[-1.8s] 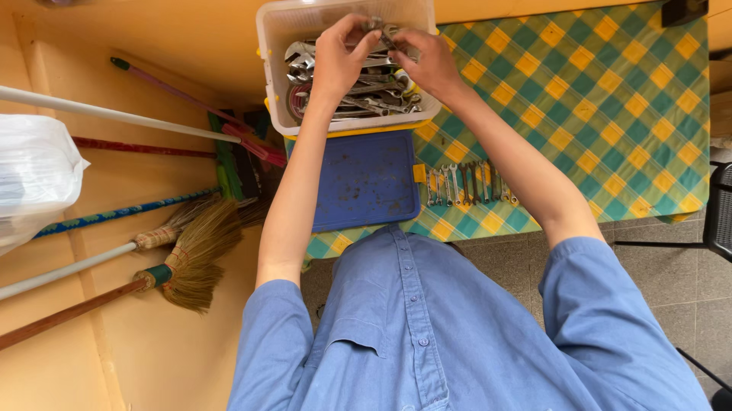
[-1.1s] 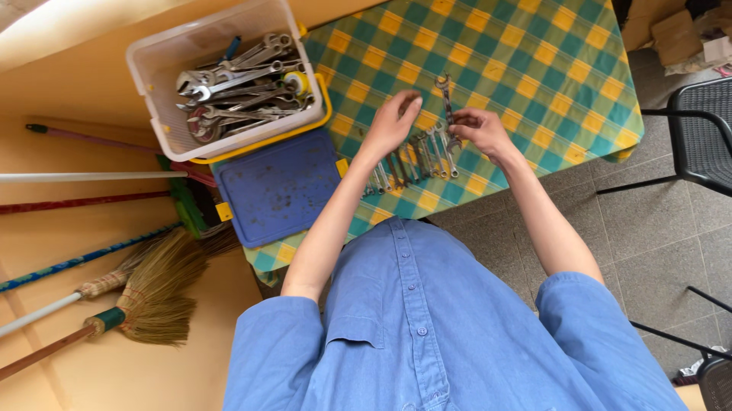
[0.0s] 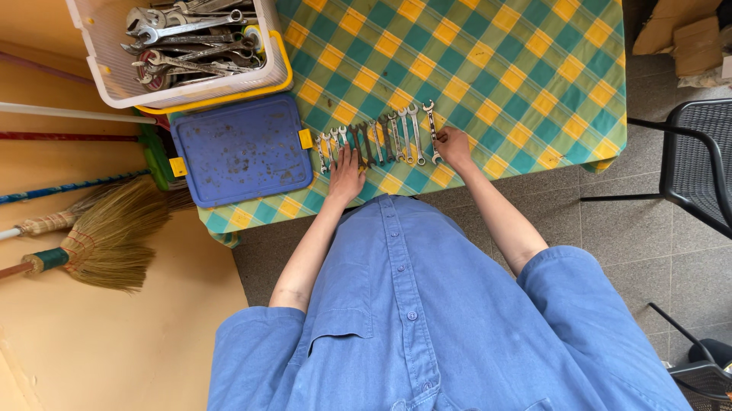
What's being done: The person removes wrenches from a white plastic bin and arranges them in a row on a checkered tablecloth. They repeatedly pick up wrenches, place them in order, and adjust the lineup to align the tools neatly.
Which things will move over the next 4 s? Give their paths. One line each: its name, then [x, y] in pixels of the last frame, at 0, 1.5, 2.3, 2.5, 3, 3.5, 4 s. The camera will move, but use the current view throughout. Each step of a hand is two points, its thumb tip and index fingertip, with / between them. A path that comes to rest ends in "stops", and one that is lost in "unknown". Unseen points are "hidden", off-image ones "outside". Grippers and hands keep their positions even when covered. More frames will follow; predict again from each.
long shiny combination wrench: hidden hidden hidden hidden hidden [143, 24] [304, 61]
left hand: [363, 174]/[354, 148] [328, 152]/[325, 127] [140, 58]/[126, 38] [147, 60]/[134, 41] [149, 61]/[148, 52] [81, 5]/outside [283, 80]/[285, 56]
right hand: [432, 140]/[436, 136] [413, 108]/[416, 97] [192, 64]/[197, 54] [194, 72]/[199, 56] [207, 73]/[208, 64] [180, 44]/[180, 36] [315, 89]/[316, 74]

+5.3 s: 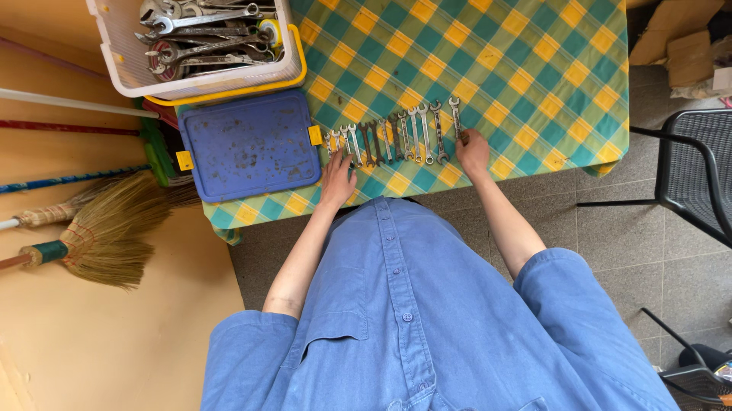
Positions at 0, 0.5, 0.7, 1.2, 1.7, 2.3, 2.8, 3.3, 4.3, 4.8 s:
dull steel combination wrench: hidden hidden hidden hidden hidden hidden hidden hidden outside [293, 64]
left hand: [354, 174]/[350, 154] [353, 174]/[349, 156] [352, 174]/[349, 157] [351, 174]/[348, 156] [340, 172]/[337, 154] [241, 116]/[238, 100] [114, 36]/[107, 23] [155, 2]/outside outside [291, 79]/[300, 78]
right hand: [457, 139]/[462, 131] [453, 141]/[457, 126] [451, 141]/[456, 127] [452, 142]/[458, 128] [454, 138]/[458, 126] [414, 84]/[417, 73] outside [228, 12]/[226, 0] outside [301, 35]/[294, 36]

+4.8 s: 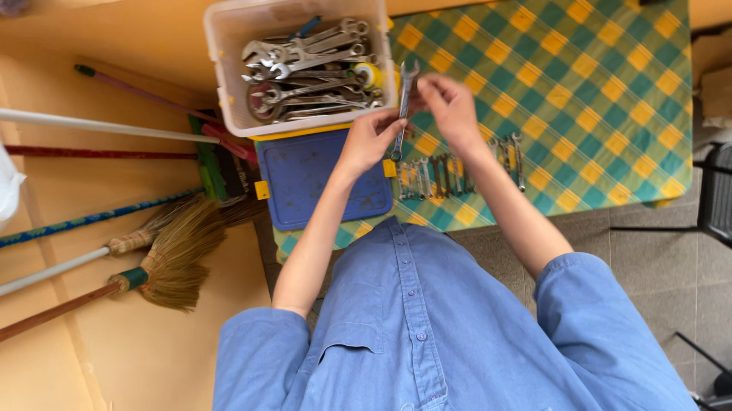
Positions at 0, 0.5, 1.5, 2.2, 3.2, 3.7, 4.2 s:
long shiny combination wrench: [519, 161] [519, 161] [519, 161] [522, 162] [565, 155] [575, 159] [575, 159]
dull steel combination wrench: [404, 110] [480, 187] [549, 165] [549, 162] [549, 162] [546, 161] [533, 162]
left hand: [402, 124]/[407, 122] [483, 193]/[482, 187] [432, 207]/[424, 186] stops
right hand: [423, 86]/[413, 85] [482, 202]/[481, 194] [548, 172]/[548, 169] [546, 172]/[552, 166] [572, 154]/[572, 152] [544, 167]/[552, 157] [536, 172]/[542, 161]

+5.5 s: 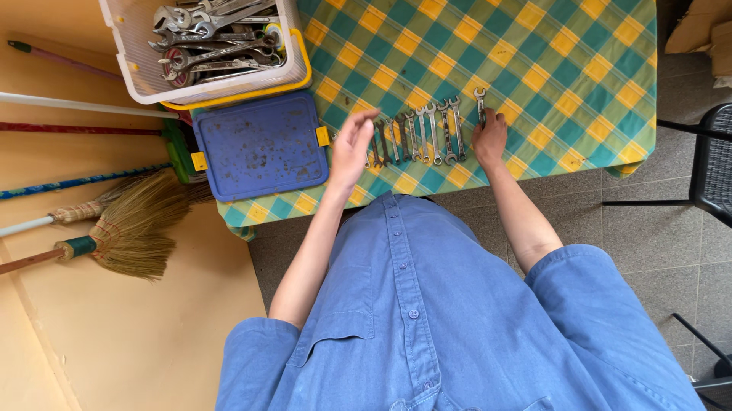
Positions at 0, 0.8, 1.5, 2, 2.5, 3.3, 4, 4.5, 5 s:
long shiny combination wrench: [483, 119] [462, 114] [448, 102] stops
left hand: [371, 124]/[376, 111] [109, 305]/[250, 330] [72, 5]/outside [164, 10]/[157, 3] [203, 22]/[198, 12] [208, 29]/[202, 16] [212, 52]/[211, 45] [209, 47]/[205, 40] [209, 47]/[205, 41]
right hand: [480, 126]/[485, 110] [462, 112]/[477, 97] outside outside [234, 17]/[235, 11] [219, 23]/[218, 15] [253, 6]/outside [259, 0]/outside [255, 5]/outside

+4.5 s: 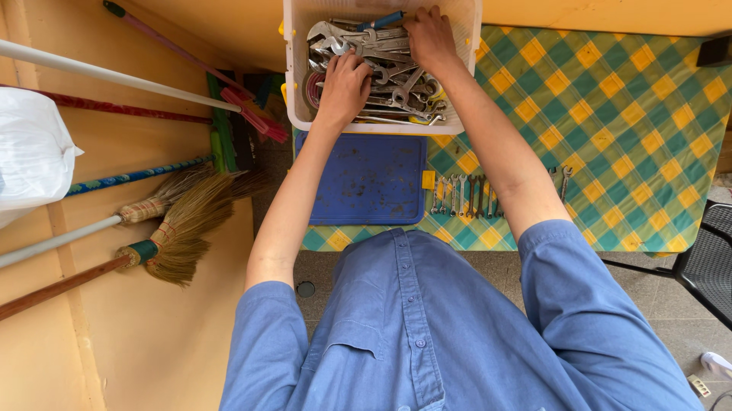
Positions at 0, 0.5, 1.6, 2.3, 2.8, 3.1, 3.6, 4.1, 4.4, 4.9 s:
wide bright double open-ended wrench: hidden hidden hidden hidden hidden hidden [389, 26] [416, 0] [481, 114] [513, 256]
left hand: [366, 80]/[367, 73] [367, 81]/[367, 74] [371, 62]/[368, 54] [378, 49]/[365, 40] [367, 37]/[366, 35] [375, 46]/[368, 42] [374, 48]/[364, 39] [368, 19]/[369, 9] [441, 94]/[451, 83] [516, 227]/[517, 214]
right hand: [415, 37]/[408, 28] [405, 38]/[412, 32] [416, 39]/[421, 35] [424, 33]/[429, 22] [412, 42]/[420, 31] [402, 36]/[411, 23] [406, 21]/[409, 13] outside [532, 117]/[527, 116] [524, 273]/[513, 256]

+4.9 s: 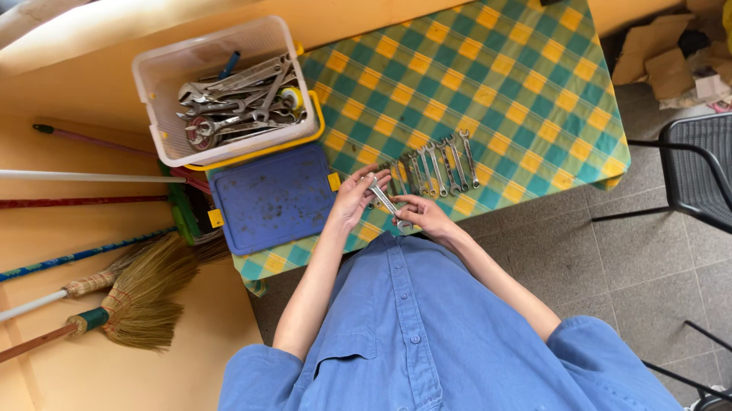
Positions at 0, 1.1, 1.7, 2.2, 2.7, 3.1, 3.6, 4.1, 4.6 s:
long shiny combination wrench: [470, 159] [470, 159] [470, 159] [470, 159] [470, 159] [470, 159] [469, 158] [482, 153] [485, 155]
wide bright double open-ended wrench: [387, 202] [485, 157] [483, 156] [493, 154] [468, 163] [419, 191] [411, 196] [402, 197] [405, 196]
left hand: [372, 175]/[377, 166] [374, 223]/[360, 203] [373, 222]/[358, 203] [371, 222]/[356, 203] [380, 216]/[366, 201] [420, 192]/[419, 191] [412, 195]/[413, 194] [402, 198]/[404, 196] [404, 196]/[407, 195]
right hand: [400, 213]/[391, 203] [486, 161]/[487, 153] [485, 161]/[487, 154] [495, 160]/[496, 154] [470, 172]/[468, 166] [427, 198]/[423, 195] [472, 165]/[478, 155] [483, 161]/[489, 150] [467, 165]/[471, 157]

